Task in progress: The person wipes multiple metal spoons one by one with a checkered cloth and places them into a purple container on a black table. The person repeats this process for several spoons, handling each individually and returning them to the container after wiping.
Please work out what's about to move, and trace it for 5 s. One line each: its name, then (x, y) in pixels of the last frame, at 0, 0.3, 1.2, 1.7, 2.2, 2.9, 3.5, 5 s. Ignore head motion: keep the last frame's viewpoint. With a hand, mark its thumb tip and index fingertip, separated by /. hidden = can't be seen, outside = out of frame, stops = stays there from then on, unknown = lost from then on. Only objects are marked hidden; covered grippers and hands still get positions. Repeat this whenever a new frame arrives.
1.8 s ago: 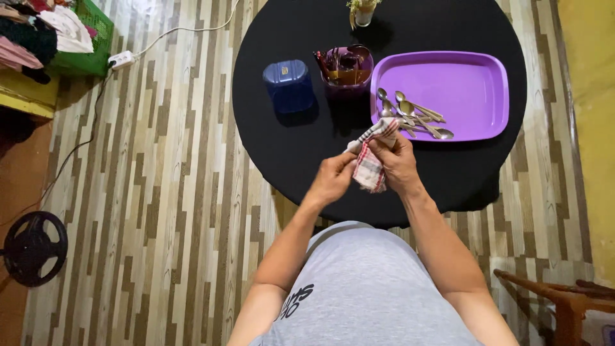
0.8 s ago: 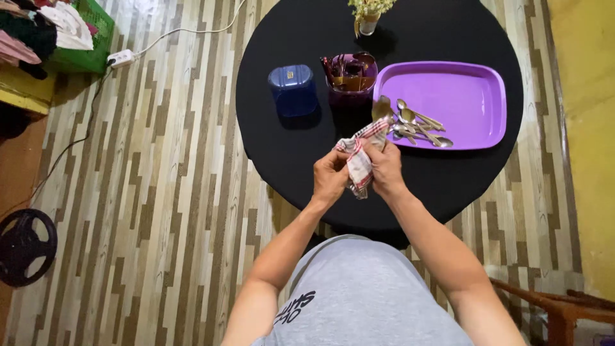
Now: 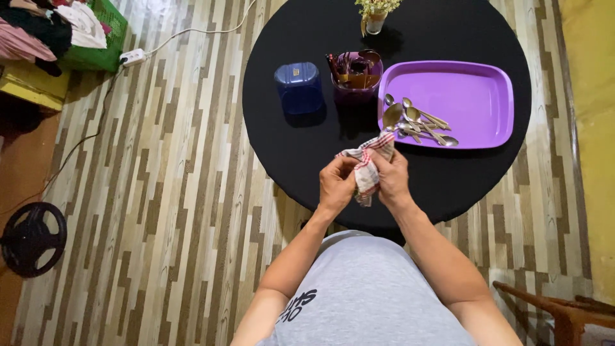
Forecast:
checkered cloth: (367, 163) (381, 155) (378, 162) (373, 161) (368, 174) (393, 160) (376, 170) (378, 159)
metal spoon: (379, 137) (386, 143) (384, 143) (380, 140) (375, 145) (344, 143) (357, 167) (380, 146)
left hand: (362, 170)/(363, 163) (366, 174)/(363, 167) (369, 177)/(367, 170) (359, 176)/(362, 178) (345, 161)/(349, 156) (338, 144)/(348, 146) (357, 170)/(358, 182) (356, 178)/(359, 174)
right hand: (366, 148)/(373, 145) (385, 134)/(393, 131) (375, 149)/(383, 144) (372, 146)/(379, 146) (362, 163)/(368, 160) (406, 143)/(404, 141) (379, 150)/(378, 150) (380, 140)/(388, 135)

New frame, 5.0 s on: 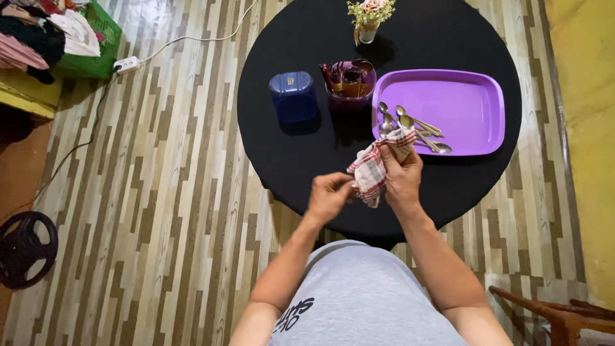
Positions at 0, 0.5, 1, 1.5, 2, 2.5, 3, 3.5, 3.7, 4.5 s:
checkered cloth: (375, 166) (367, 170) (360, 179) (361, 178) (364, 165) (368, 169) (360, 188) (364, 198) (388, 161) (360, 175)
metal spoon: (377, 154) (374, 149) (369, 149) (368, 151) (369, 151) (375, 149) (357, 154) (331, 151) (337, 156) hidden
left hand: (353, 185)/(356, 181) (356, 181)/(358, 180) (350, 180)/(352, 181) (351, 184)/(354, 183) (347, 181)/(349, 185) (354, 184)/(357, 187) (348, 157)/(352, 152) (332, 144)/(337, 152) (340, 150)/(345, 158) (348, 183)/(351, 186)
right hand: (376, 147)/(384, 143) (365, 154)/(372, 152) (355, 162)/(363, 158) (355, 162)/(361, 158) (364, 145)/(370, 142) (366, 150)/(373, 145) (353, 175)/(354, 169) (357, 194)/(355, 184) (409, 138)/(391, 140) (362, 159)/(359, 158)

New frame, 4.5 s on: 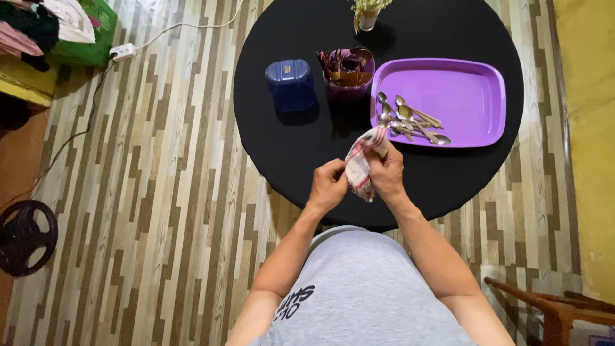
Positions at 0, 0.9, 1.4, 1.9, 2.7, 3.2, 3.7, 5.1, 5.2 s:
checkered cloth: (362, 163) (374, 161) (365, 181) (365, 174) (403, 180) (381, 168) (368, 174) (384, 170) (384, 171)
metal spoon: hidden hidden hidden hidden (381, 173) (377, 164) (373, 155) (384, 146) (383, 146)
left hand: (349, 172)/(353, 175) (358, 171)/(360, 165) (351, 182)/(351, 183) (351, 178)/(345, 180) (364, 177)/(366, 181) (371, 190)/(375, 194) (357, 183)/(360, 182) (369, 179)/(363, 173) (368, 180)/(364, 175)
right hand: (364, 147)/(362, 147) (386, 147)/(383, 149) (376, 153)/(370, 168) (371, 153)/(372, 163) (389, 174)/(391, 168) (372, 148)/(378, 154) (358, 149)/(366, 160) (375, 156)/(378, 151) (375, 158)/(379, 151)

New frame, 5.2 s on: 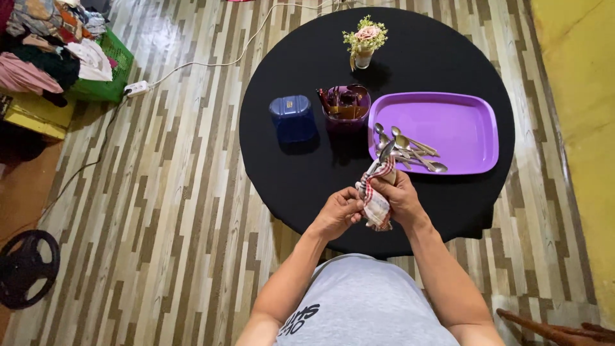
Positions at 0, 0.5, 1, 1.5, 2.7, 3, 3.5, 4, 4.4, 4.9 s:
checkered cloth: (377, 194) (365, 195) (357, 204) (354, 215) (359, 181) (376, 179) (368, 189) (356, 195) (362, 190) (367, 194)
metal spoon: (376, 170) (365, 163) (359, 165) (328, 165) (350, 185) (356, 190) (359, 183) (363, 175) (366, 169) (372, 170)
left hand: (363, 203)/(359, 198) (350, 199)/(356, 200) (343, 202)/(342, 202) (327, 165)/(333, 169) (347, 194)/(346, 194) (348, 195)/(347, 198) (350, 197)/(350, 202) (349, 196)/(352, 201) (351, 202)/(356, 205) (358, 200)/(357, 208)
right hand: (368, 182)/(372, 175) (352, 182)/(359, 179) (348, 192)/(350, 187) (342, 209)/(343, 201) (351, 164)/(356, 168) (380, 155)/(382, 161) (353, 173)/(358, 177) (351, 178)/(355, 180) (356, 172)/(359, 174) (358, 178)/(364, 176)

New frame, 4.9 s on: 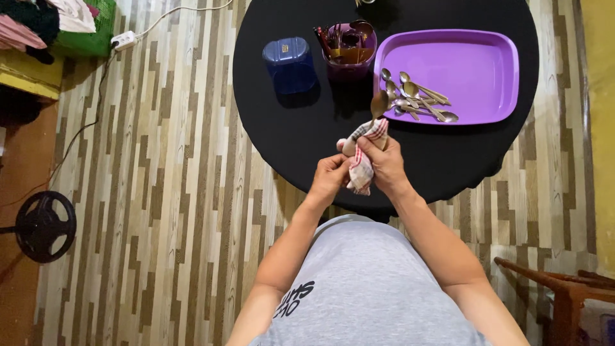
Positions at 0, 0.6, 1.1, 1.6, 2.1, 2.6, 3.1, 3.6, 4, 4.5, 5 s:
checkered cloth: (362, 155) (364, 155) (373, 159) (386, 149) (382, 146) (359, 165) (385, 150) (382, 135) (368, 158) stops
metal spoon: (369, 128) (369, 127) (383, 122) (391, 127) (383, 122) (352, 120) (344, 112) (373, 116) (348, 115) (366, 36) (353, 47)
left hand: (354, 161)/(353, 169) (355, 163)/(359, 169) (366, 158)/(367, 170) (378, 163)/(384, 169) (369, 156)/(374, 167) (351, 121)/(353, 119) (342, 110)/(346, 115) (369, 121)/(370, 124) (347, 112)/(349, 112) (368, 41)/(367, 37) (361, 57)/(361, 52)
right hand: (353, 137)/(360, 135) (347, 141)/(355, 140) (365, 148)/(371, 146) (373, 134)/(382, 133) (368, 119)/(377, 122) (337, 146)/(342, 142) (393, 122)/(387, 128) (383, 113)/(383, 107) (372, 145)/(369, 126) (370, 33)/(376, 6) (364, 43)/(368, 35)

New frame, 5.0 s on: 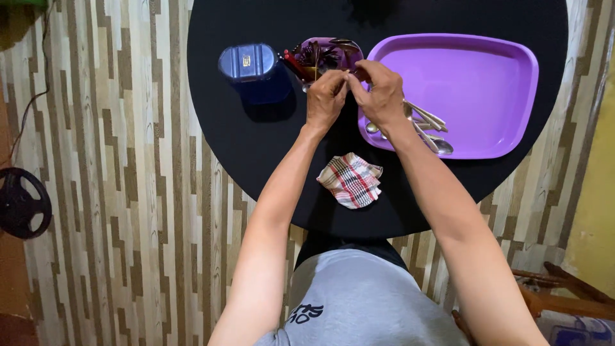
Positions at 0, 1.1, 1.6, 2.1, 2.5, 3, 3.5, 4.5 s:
checkered cloth: (351, 180) (351, 180) (351, 180) (351, 180) (343, 177) (341, 157) (313, 195) (322, 179)
metal spoon: (422, 130) (422, 130) (435, 131) (413, 137) (321, 166) (275, 199) (252, 265) (268, 257)
left hand: (347, 81)/(347, 74) (406, 144)/(406, 130) (414, 150)/(409, 138) (405, 148)/(404, 134) (322, 175)/(327, 166) (279, 197)/(286, 192) (256, 252)/(268, 243) (273, 225)/(280, 222)
right hand: (349, 77)/(356, 64) (423, 135)/(429, 132) (430, 135)/(432, 131) (405, 136)/(408, 133) (336, 198)/(332, 173) (341, 178)/(341, 163) (295, 218)/(301, 213) (302, 210)/(302, 204)

